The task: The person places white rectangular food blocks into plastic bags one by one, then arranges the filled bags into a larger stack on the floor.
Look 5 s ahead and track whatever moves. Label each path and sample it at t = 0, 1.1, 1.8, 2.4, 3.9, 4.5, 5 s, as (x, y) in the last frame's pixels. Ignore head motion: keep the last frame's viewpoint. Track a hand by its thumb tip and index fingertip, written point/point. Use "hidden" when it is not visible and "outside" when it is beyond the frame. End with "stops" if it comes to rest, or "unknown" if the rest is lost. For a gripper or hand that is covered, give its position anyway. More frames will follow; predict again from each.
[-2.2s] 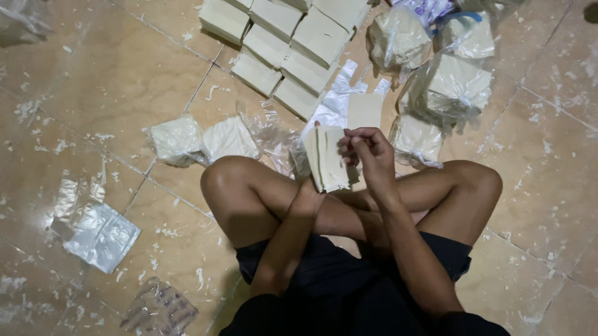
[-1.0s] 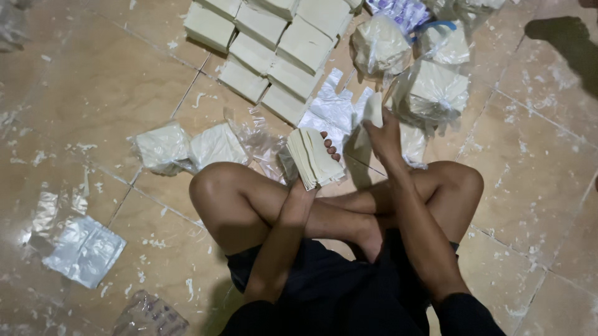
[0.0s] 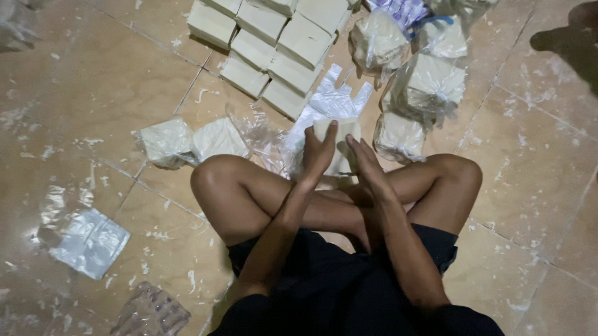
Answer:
stack of white food sheets: (338, 145) (373, 188) (368, 163) (381, 168) (355, 175) (347, 178) (342, 172)
clear plastic bag: (294, 161) (294, 161) (294, 161) (294, 161) (312, 164) (318, 147) (307, 132)
left hand: (338, 128)/(319, 133) (369, 155)/(364, 168) (378, 144)/(358, 140) (383, 134)/(371, 137) (329, 165)/(306, 154) (319, 160)/(322, 143) (327, 172)/(336, 162)
right hand: (348, 140)/(357, 142) (357, 179)/(385, 171) (398, 147)/(365, 145) (430, 156)/(378, 140) (358, 168)/(345, 176) (353, 176)/(339, 181) (345, 161)/(331, 164)

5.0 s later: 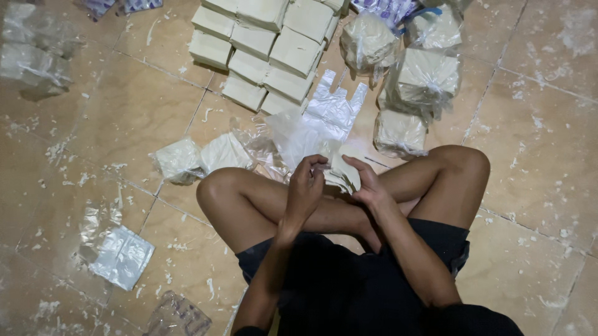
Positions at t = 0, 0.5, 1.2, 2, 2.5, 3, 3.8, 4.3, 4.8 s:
stack of white food sheets: (343, 173) (350, 160) (358, 163) (367, 158) (361, 156) (346, 139) (335, 141) stops
clear plastic bag: (297, 138) (316, 139) (345, 164) (369, 156) (364, 159) (343, 149) (331, 149) (338, 149) (334, 144)
left hand: (319, 175)/(326, 164) (326, 173)/(323, 173) (366, 164)/(354, 155) (393, 212)/(359, 188) (378, 217)/(381, 215) (358, 207)/(351, 212) (334, 181)/(332, 182) (337, 179)/(334, 181) (344, 172)/(340, 169)
right hand: (345, 162)/(332, 166) (349, 156)/(351, 153) (360, 176)/(358, 158) (383, 169)/(378, 167) (362, 184)/(380, 147) (365, 130)/(347, 133) (362, 170)/(383, 155) (373, 165)/(375, 170) (344, 148)/(347, 150)

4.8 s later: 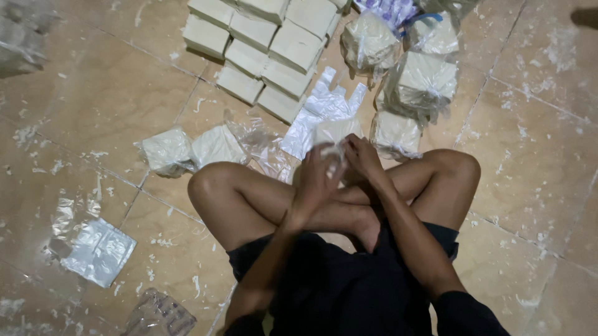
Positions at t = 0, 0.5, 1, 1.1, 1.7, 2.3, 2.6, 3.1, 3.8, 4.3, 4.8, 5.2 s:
left hand: (344, 171)/(340, 168) (334, 129)/(342, 122) (335, 127)/(340, 122) (333, 126)/(339, 121) (346, 135)/(343, 129) (342, 141)/(341, 135) (343, 142)/(339, 137) (346, 139)/(347, 137) (345, 135)/(346, 138) (350, 145)/(352, 144) (351, 149)/(351, 148) (347, 151)/(341, 153)
right hand: (342, 147)/(343, 150) (360, 143)/(357, 150) (359, 139)/(357, 141) (354, 142)/(351, 140) (351, 138)/(347, 130) (349, 141)/(349, 138) (346, 142)/(347, 139) (348, 143)/(352, 139) (346, 152)/(349, 149) (347, 153)/(355, 152) (352, 147)/(348, 144) (353, 145)/(351, 145)

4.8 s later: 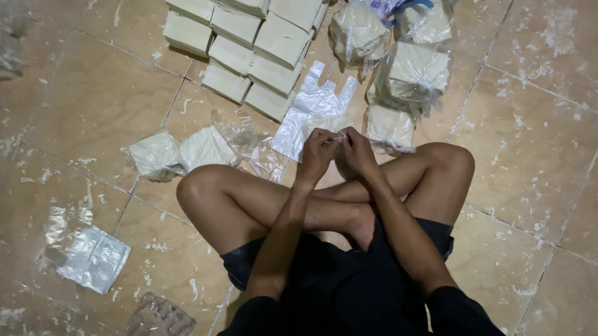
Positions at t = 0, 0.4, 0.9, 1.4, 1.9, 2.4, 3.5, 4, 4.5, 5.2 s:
left hand: (341, 146)/(342, 144) (337, 148)/(331, 150) (330, 168)/(327, 173) (330, 150)/(329, 158) (337, 145)/(334, 141) (339, 146)/(343, 143) (335, 145)/(338, 147) (333, 146)/(339, 148) (343, 160)/(342, 160) (343, 171)/(341, 166)
right hand: (343, 143)/(339, 140) (344, 140)/(342, 140) (349, 133)/(350, 136) (357, 134)/(357, 136) (333, 141)/(334, 143) (342, 141)/(344, 135) (345, 144)/(347, 138) (344, 153)/(343, 155) stops

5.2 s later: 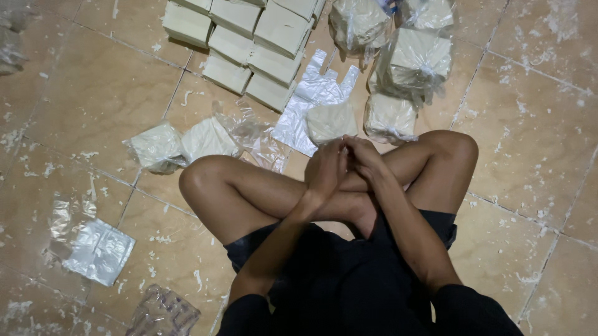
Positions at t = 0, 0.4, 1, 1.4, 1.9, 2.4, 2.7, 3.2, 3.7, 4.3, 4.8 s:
stack of white food sheets: (332, 123) (331, 122) (330, 120) (331, 120) (331, 120) (401, 105) (396, 106) (393, 112) stops
clear plastic bag: (333, 125) (332, 124) (332, 123) (332, 122) (333, 124) (400, 108) (395, 109) (393, 115) stops
clear plastic bag: (252, 135) (252, 135) (252, 135) (252, 135) (252, 135) (252, 135) (252, 135) (252, 135) (252, 135) (260, 141) (313, 152)
left hand: (344, 161)/(342, 155) (342, 148)/(340, 147) (339, 147)/(333, 146) (332, 139)/(316, 132) (335, 137)/(316, 133) (394, 112)/(373, 110) (391, 109)/(371, 91) (386, 116)/(362, 101) (308, 139)/(302, 130) (247, 136)/(245, 127) (322, 146)/(322, 146)
right hand: (343, 140)/(341, 144) (347, 142)/(344, 144) (347, 141)/(348, 142) (347, 133)/(358, 130) (346, 128)/(350, 134) (412, 116)/(426, 116) (404, 104)/(425, 108) (402, 111)/(424, 107) (317, 151)/(315, 137) (337, 131)/(337, 126) (315, 156)/(321, 130)

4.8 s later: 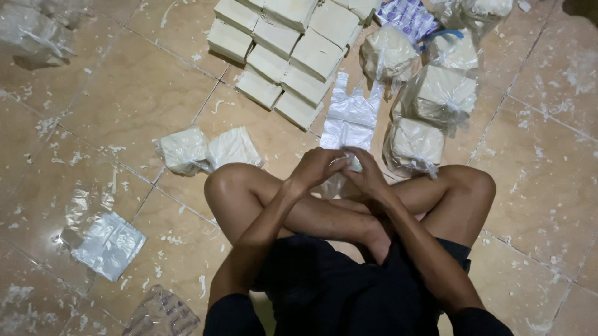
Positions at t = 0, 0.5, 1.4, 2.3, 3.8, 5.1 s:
clear plastic bag: (338, 173) (346, 167) (350, 168) (355, 167) (366, 160) (349, 162)
left hand: (352, 168)/(350, 167) (339, 150)/(342, 146) (360, 160)/(346, 145) (356, 154)/(357, 167) (368, 167)/(366, 162) (361, 164)/(354, 160)
right hand: (339, 176)/(348, 153) (375, 153)/(368, 165) (365, 158)/(366, 153) (368, 157)/(371, 156) (378, 158)/(379, 159) (364, 157)/(363, 159)

